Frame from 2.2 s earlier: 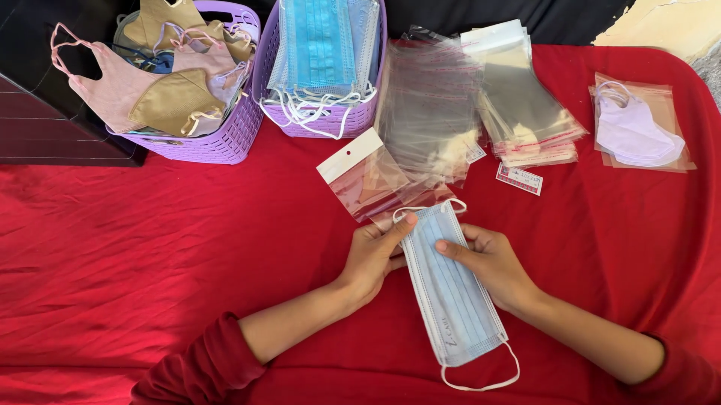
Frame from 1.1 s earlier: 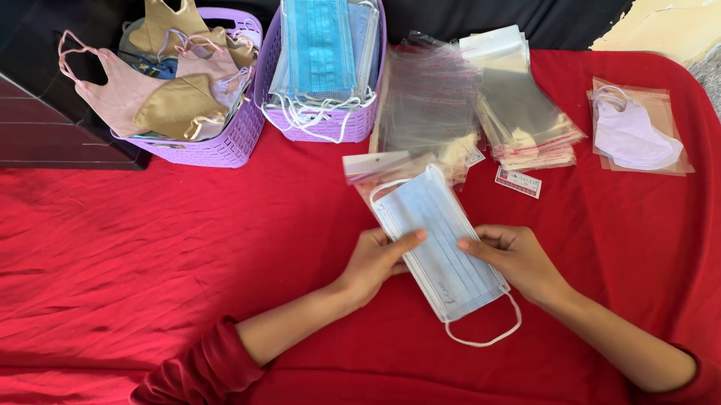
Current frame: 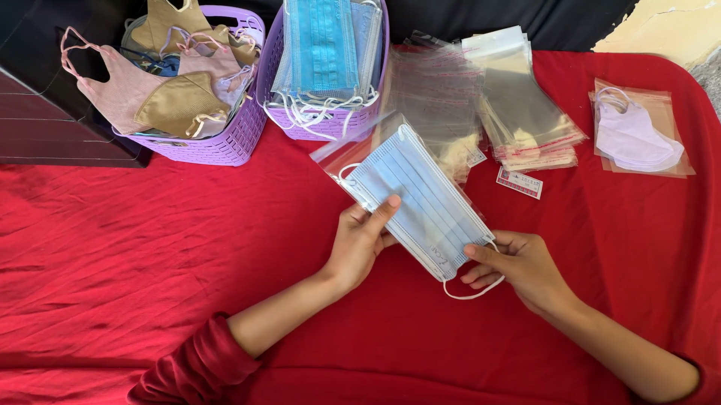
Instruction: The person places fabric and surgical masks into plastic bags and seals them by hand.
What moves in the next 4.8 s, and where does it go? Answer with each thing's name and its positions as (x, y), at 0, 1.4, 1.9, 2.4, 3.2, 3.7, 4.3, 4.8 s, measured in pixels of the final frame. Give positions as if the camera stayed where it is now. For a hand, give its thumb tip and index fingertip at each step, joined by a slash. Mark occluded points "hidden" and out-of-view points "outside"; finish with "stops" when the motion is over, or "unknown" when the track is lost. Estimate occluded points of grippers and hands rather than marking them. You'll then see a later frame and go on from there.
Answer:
light blue surgical mask: (419, 204) (409, 218) (410, 217) (415, 210) (413, 206) (411, 204) (429, 195) (658, 109)
clear plastic bag with white header: (403, 189) (400, 201) (402, 203) (410, 203) (411, 205) (405, 200) (426, 190) (658, 101)
left hand: (400, 194)/(409, 200) (406, 205)/(413, 214) (405, 212)/(418, 216) (421, 228)/(432, 223) (424, 238)/(424, 222) (421, 240)/(417, 221) (436, 255)/(429, 219) (451, 376)/(481, 315)
right hand: (465, 249)/(462, 247) (461, 263)/(447, 248) (449, 263)/(433, 245) (454, 258)/(439, 246) (475, 260)/(450, 241) (495, 260)/(498, 236) (479, 224)/(471, 214) (677, 146)/(679, 144)

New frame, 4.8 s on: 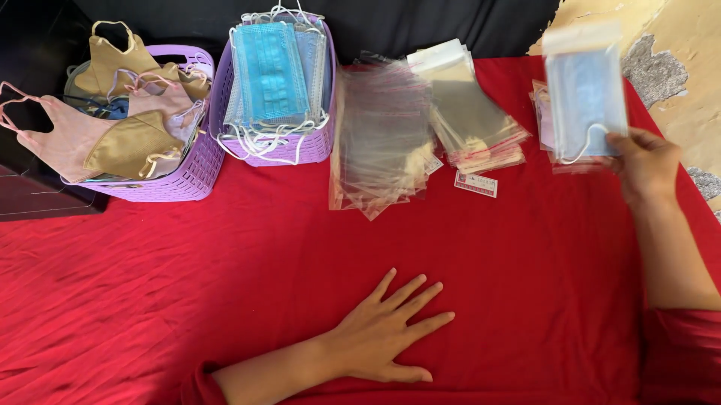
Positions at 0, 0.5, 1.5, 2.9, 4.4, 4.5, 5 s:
light blue surgical mask: (586, 101) (576, 123) (568, 126) stops
clear plastic bag with white header: (585, 94) (574, 119) (568, 125) stops
turquoise surgical mask: (272, 72) (272, 72) (263, 67) (393, 268) (386, 237) (393, 232) (415, 242)
clear plastic bag with white header: (465, 104) (465, 104) (465, 104) (465, 104) (363, 236) (363, 234) (368, 238)
left hand: (430, 379)/(453, 314) (431, 369)/(451, 307) (259, 90)/(239, 87) (396, 264)/(394, 240) (358, 230)/(375, 214) (363, 235)/(377, 214) (382, 250)/(389, 233)
right hand: (609, 132)/(611, 130) (577, 149)/(591, 126) (412, 283)/(394, 253) (476, 146)/(470, 120) (409, 254)/(400, 250) (408, 256)/(405, 254) (420, 225)/(412, 221)

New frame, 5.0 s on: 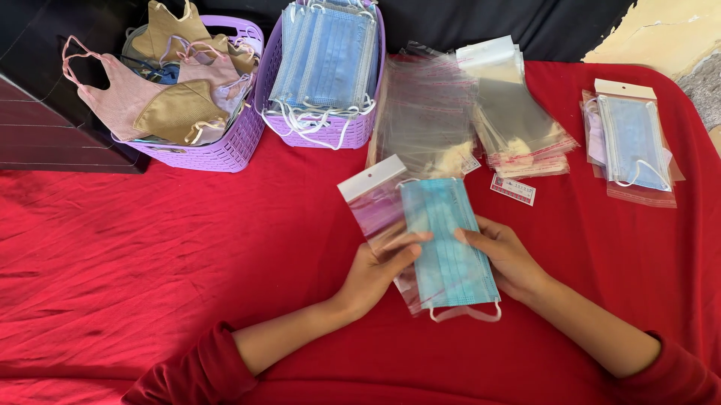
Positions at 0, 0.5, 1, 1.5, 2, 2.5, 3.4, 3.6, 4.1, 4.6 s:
turquoise surgical mask: (448, 243) (499, 236) (484, 240) (440, 280) (433, 306) (434, 282) (415, 237) (411, 230) (412, 225) (406, 211)
clear plastic bag with white header: (400, 233) (381, 214) (370, 206) (371, 206) (386, 199) (388, 213) (400, 217) (395, 205) (394, 196) (386, 174)
left hand: (419, 246)/(427, 230) (378, 207)/(374, 180) (376, 204)/(365, 172) (374, 210)/(361, 172) (389, 217)/(381, 175) (411, 230)/(403, 189) (405, 223)/(411, 222) (396, 216)/(400, 217) (396, 223)/(405, 213) (414, 241)/(421, 230)
right hand: (456, 226)/(446, 221) (507, 229)/(507, 212) (501, 237)/(520, 202) (456, 268)/(453, 243) (437, 285)/(419, 266) (437, 263)/(426, 264) (439, 257)/(436, 269) (449, 264)/(443, 269) stops

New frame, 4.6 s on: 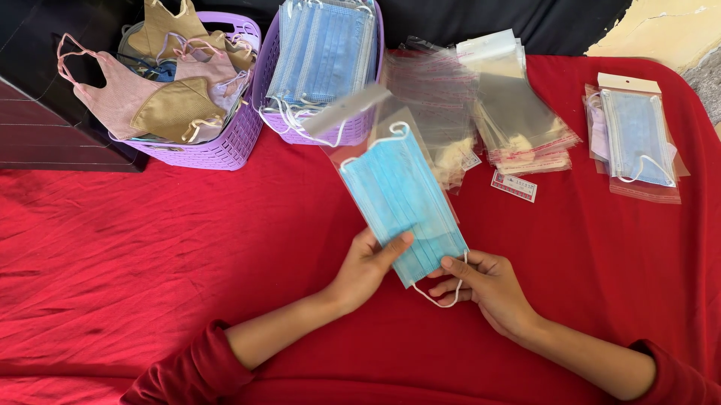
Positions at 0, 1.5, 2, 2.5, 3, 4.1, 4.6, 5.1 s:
turquoise surgical mask: (403, 208) (393, 199) (402, 209) (396, 206) (404, 204) (399, 205) (403, 205) (384, 200)
clear plastic bag with white header: (383, 171) (387, 190) (394, 199) (385, 194) (393, 187) (387, 189) (391, 193) (373, 193)
left hand: (410, 239)/(418, 227) (399, 227)/(416, 227) (417, 246)/(426, 241) (412, 248)/(426, 244) (429, 264)/(442, 263) (393, 228)/(406, 222) (414, 243)/(418, 231) (396, 217)/(394, 214)
right hand: (448, 262)/(436, 263) (443, 280)/(429, 262) (436, 277)/(428, 256) (443, 267)/(438, 260) (446, 260)/(441, 265) (445, 265)/(440, 267) (449, 262)/(448, 270) (474, 247)/(464, 241)

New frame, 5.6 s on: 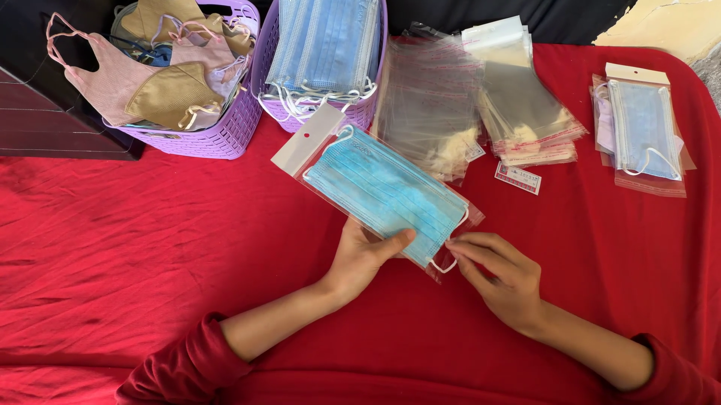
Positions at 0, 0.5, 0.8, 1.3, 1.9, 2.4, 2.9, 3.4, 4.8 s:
turquoise surgical mask: (386, 196) (388, 199) (389, 200) (389, 202) (393, 201) (399, 206) (398, 211) (393, 208) (663, 129)
clear plastic bag with white header: (377, 190) (377, 192) (377, 193) (376, 195) (379, 191) (385, 197) (387, 201) (381, 200) (662, 131)
left hand: (413, 231)/(399, 206) (418, 236)/(399, 200) (420, 240)/(401, 202) (421, 237)/(399, 208) (426, 247)/(407, 218) (437, 256)/(423, 222) (443, 267)/(430, 229) (427, 249)/(413, 218) (439, 369)/(466, 331)
right hand: (456, 251)/(450, 242) (455, 248)/(445, 236) (456, 249)/(453, 238) (452, 248)/(445, 239) (449, 247)/(455, 240) (441, 245)/(445, 253) (440, 250)/(448, 263) (449, 243)/(452, 254) (684, 157)/(704, 182)

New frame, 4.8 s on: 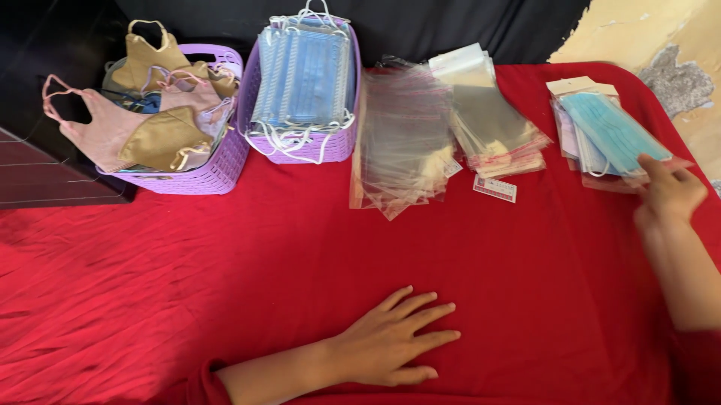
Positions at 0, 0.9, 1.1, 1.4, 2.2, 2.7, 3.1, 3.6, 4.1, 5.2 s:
light blue surgical mask: (315, 77) (313, 71) (315, 65) (327, 35) (421, 269) (434, 237) (439, 239) (433, 244) stops
left hand: (435, 375)/(457, 335) (315, 75)/(281, 66) (317, 77)/(287, 68) (312, 32)/(302, 35) (417, 260)/(421, 246) (374, 254)/(378, 244) (360, 248)/(364, 242) (392, 247)/(400, 235) (419, 272)/(416, 216) (488, 164)/(483, 146)
right hand: (639, 156)/(659, 176) (423, 293)/(405, 258) (424, 290)/(406, 258) (426, 289)/(410, 256) (462, 235)/(454, 222) (472, 213)/(467, 209) (478, 210)/(474, 207) (471, 215)/(470, 212) (462, 221)/(461, 217) (470, 217)/(466, 206)

